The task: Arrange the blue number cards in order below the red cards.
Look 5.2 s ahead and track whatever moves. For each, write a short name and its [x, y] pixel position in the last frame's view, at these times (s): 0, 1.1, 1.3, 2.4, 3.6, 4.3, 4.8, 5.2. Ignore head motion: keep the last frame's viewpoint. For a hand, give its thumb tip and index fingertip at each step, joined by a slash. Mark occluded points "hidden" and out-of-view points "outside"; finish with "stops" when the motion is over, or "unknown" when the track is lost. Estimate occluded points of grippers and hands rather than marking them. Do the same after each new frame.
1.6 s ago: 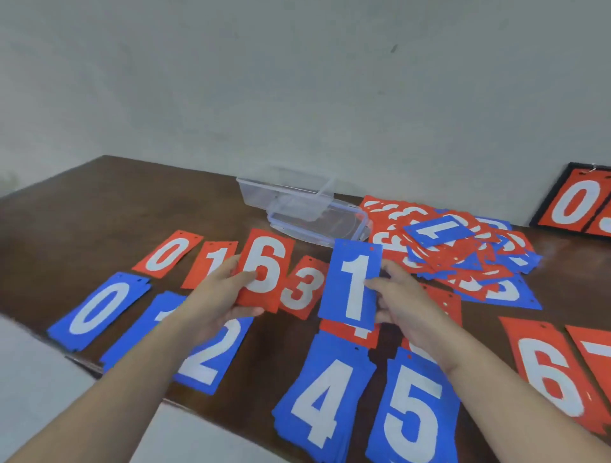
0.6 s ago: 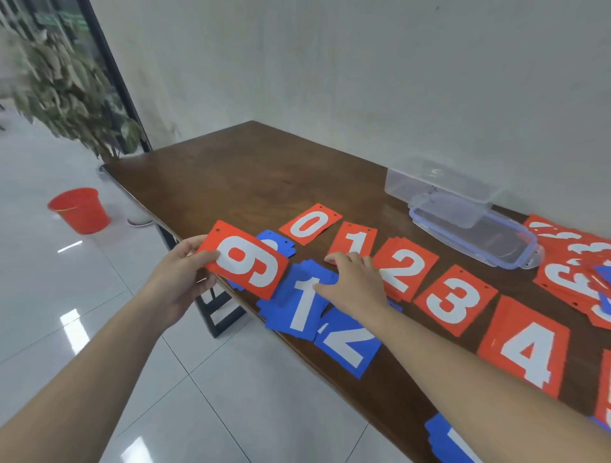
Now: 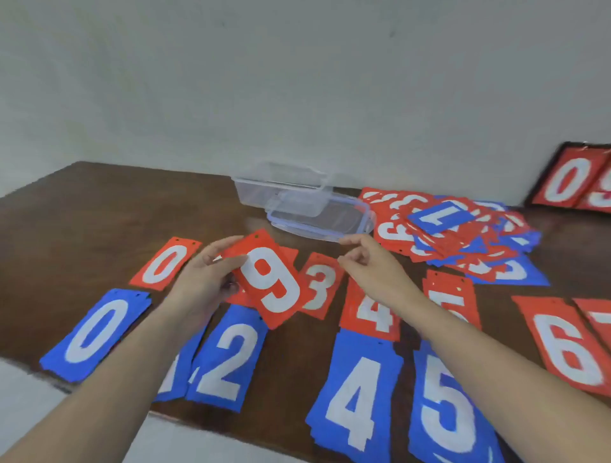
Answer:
red 9 card: [270, 278] outside outside outside stops
blue 1 card: [440, 217] [440, 217] [440, 217] [440, 217] [440, 217] [434, 219] [415, 237] [409, 228]
left hand: [247, 258]/[247, 240] outside outside outside [417, 233]/[424, 222] [418, 230]/[421, 224] [388, 231]/[386, 230] [387, 220]/[384, 216]
right hand: [339, 256]/[337, 242] outside outside outside [515, 252]/[507, 246] [476, 233]/[466, 225] [462, 233]/[469, 228] [474, 229]/[465, 226]

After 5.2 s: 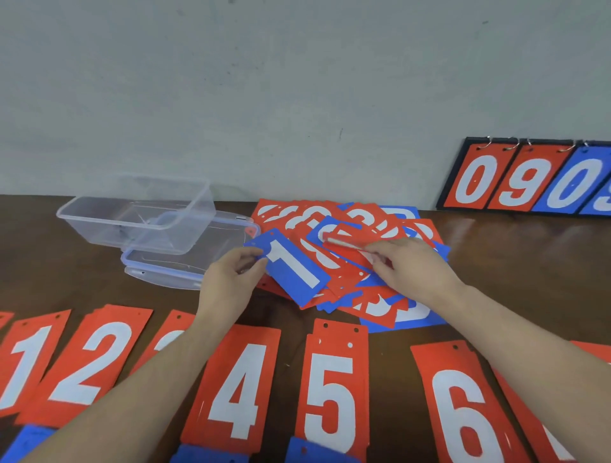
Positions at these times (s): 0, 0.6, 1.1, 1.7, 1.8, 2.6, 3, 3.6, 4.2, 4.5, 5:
blue 1 card: [288, 265] [264, 300] [66, 433] outside outside outside hidden hidden hidden hidden hidden
red 7 card: [351, 245] [362, 279] [241, 367] [116, 405] [112, 404] [382, 386] [561, 458] [540, 404] stops
red 7 card: hidden hidden [361, 244] [361, 244] [361, 244] [361, 244] [361, 244] [361, 244] [361, 244] [361, 246] [394, 253]
left hand: [261, 257]/[260, 250] [243, 278]/[231, 246] [56, 391]/[54, 372] outside outside [208, 361]/[217, 360] [401, 377]/[414, 383] [410, 342]/[419, 334] [327, 286]/[328, 272] [326, 259]/[329, 237] [333, 258]/[328, 236]
right hand: [369, 255]/[362, 248] [406, 275]/[381, 270] [243, 368]/[227, 353] [84, 417]/[85, 357] [79, 415]/[79, 355] [397, 393]/[419, 340] outside [552, 379]/[559, 319] [438, 308]/[431, 289] [396, 269]/[389, 253] [400, 270]/[406, 254]

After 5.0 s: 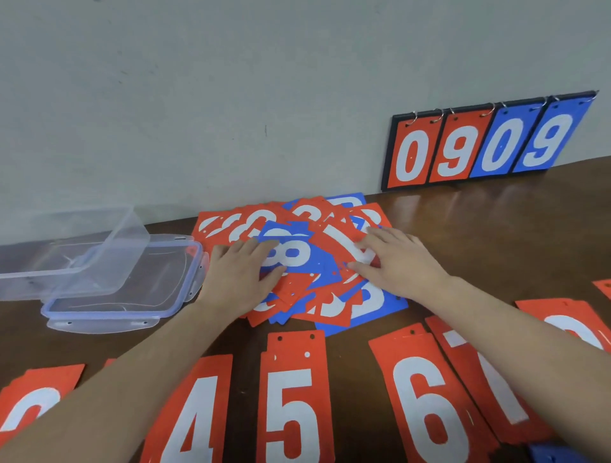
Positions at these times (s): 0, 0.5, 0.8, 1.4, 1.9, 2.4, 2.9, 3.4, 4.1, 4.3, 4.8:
red 7 card: [346, 244] [352, 238] [378, 238] [433, 298] [590, 350] [554, 378] [509, 377] stops
blue 8 card: [289, 253] [285, 254] [288, 253] [292, 307] [357, 356] [382, 370] [354, 375] [430, 391] outside outside outside
left hand: [281, 263]/[273, 241] [284, 267]/[273, 239] [284, 268]/[273, 237] [295, 299]/[274, 276] [356, 351]/[332, 321] [385, 367]/[351, 332] [361, 376]/[320, 321] [416, 379]/[387, 341] outside outside [342, 325]/[341, 307]
right hand: [350, 262]/[356, 243] [368, 255]/[360, 209] [392, 245]/[389, 241] [472, 304]/[465, 305] outside [574, 351]/[562, 338] [503, 336]/[508, 288] outside outside outside [478, 320]/[469, 297]

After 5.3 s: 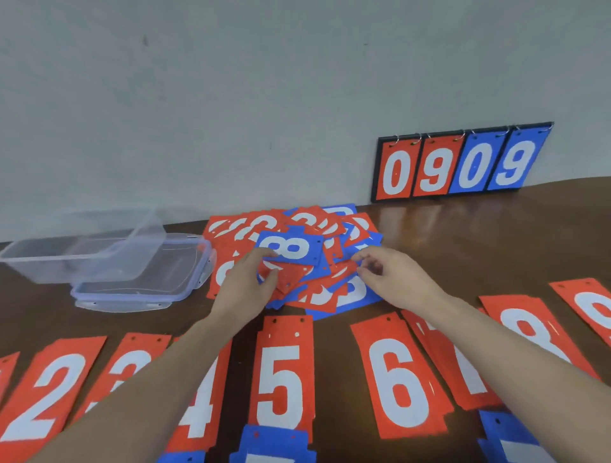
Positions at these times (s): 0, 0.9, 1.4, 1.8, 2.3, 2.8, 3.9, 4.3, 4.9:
blue 8 card: [288, 248] [288, 255] [287, 255] [290, 257] [283, 320] [252, 361] [272, 354] [280, 361] [432, 374]
red 6 card: hidden [365, 236] [372, 244] [400, 242] [380, 332] [352, 384] [453, 358] [381, 371] [380, 372]
left hand: [274, 268]/[274, 252] [292, 269]/[281, 248] [295, 273]/[279, 244] [280, 265]/[279, 244] [272, 321]/[258, 299] [242, 368]/[224, 345] [271, 357]/[250, 326] [275, 363]/[247, 327] [411, 356]/[402, 321]
right hand: [361, 270]/[352, 260] [365, 250]/[372, 247] [363, 264]/[369, 244] [422, 254]/[403, 243] [426, 356]/[389, 332] [386, 385]/[353, 387] [481, 342]/[487, 333] [380, 339]/[383, 306] [580, 342]/[581, 317]

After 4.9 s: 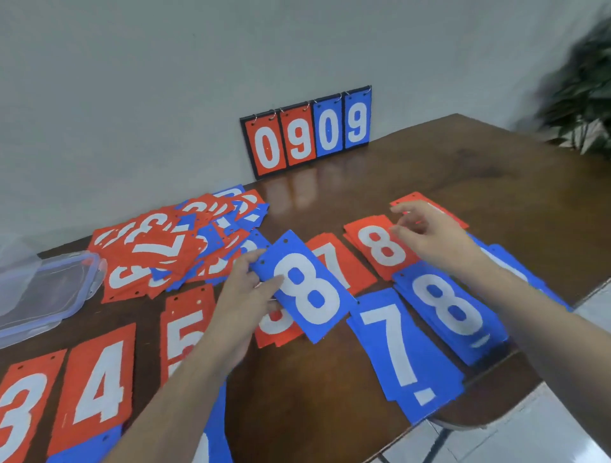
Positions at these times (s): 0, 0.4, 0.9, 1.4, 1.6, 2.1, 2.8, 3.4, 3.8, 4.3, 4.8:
blue 8 card: [305, 285] [433, 293] [418, 292] [422, 296] [456, 313] [473, 318] stops
red 7 card: [160, 248] [160, 248] [160, 248] [160, 248] [160, 248] [160, 248] [167, 248] [166, 265] [165, 260] [155, 251] [191, 242]
blue 8 card: hidden hidden hidden hidden hidden hidden hidden [220, 226] [223, 225] [224, 226] [259, 212]
left hand: [283, 276]/[271, 253] [413, 272]/[405, 254] [355, 261]/[350, 236] [340, 277]/[353, 261] [382, 277]/[392, 263] [330, 263]/[337, 250] [169, 263]/[152, 246] [175, 268]/[157, 257] [175, 263]/[159, 249] [163, 255]/[139, 238] [193, 244]/[173, 223]
right hand: [392, 228]/[390, 211] [494, 229]/[492, 216] [411, 228]/[407, 220] [418, 302]/[398, 289] [467, 348]/[433, 298] [401, 282]/[386, 257] [235, 242]/[226, 232] [245, 231]/[257, 226] [225, 238]/[237, 204] [240, 231]/[240, 215] [278, 230]/[280, 206]

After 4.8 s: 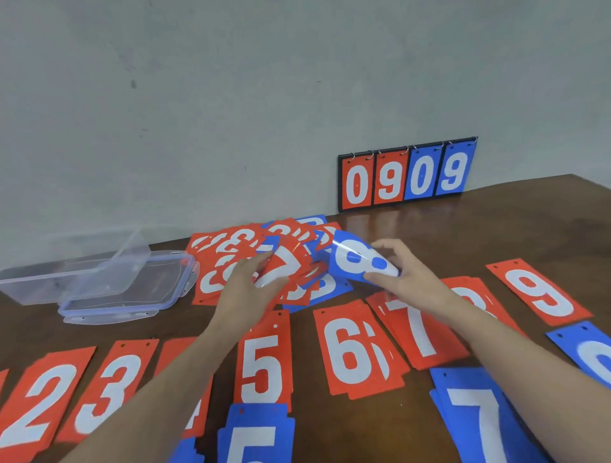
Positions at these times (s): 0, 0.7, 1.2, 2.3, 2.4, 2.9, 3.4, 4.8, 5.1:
red 7 card: [281, 268] [383, 302] [417, 313] [412, 323] stops
blue 8 card: [360, 258] [527, 285] outside [590, 418] [590, 418] [590, 418] hidden hidden hidden
red 8 card: hidden [249, 278] [249, 278] [249, 278] [249, 278] [249, 278] [247, 279] [236, 269] [236, 273]
blue 5 card: hidden hidden hidden hidden hidden hidden [326, 251] [331, 251] [336, 259]
left hand: [284, 272]/[269, 247] [371, 288]/[364, 271] [412, 303]/[409, 281] [367, 306]/[368, 294] [343, 306]/[345, 292] [245, 305]/[244, 291] [259, 292]/[250, 264] [259, 276]/[249, 258] [248, 280]/[239, 263]
right hand: [366, 274]/[372, 251] [523, 308]/[507, 305] outside/[608, 336] [507, 332]/[501, 313] [479, 321]/[471, 306] [353, 293]/[347, 287] [324, 273]/[317, 270] [334, 268]/[341, 243] [354, 265]/[343, 260]

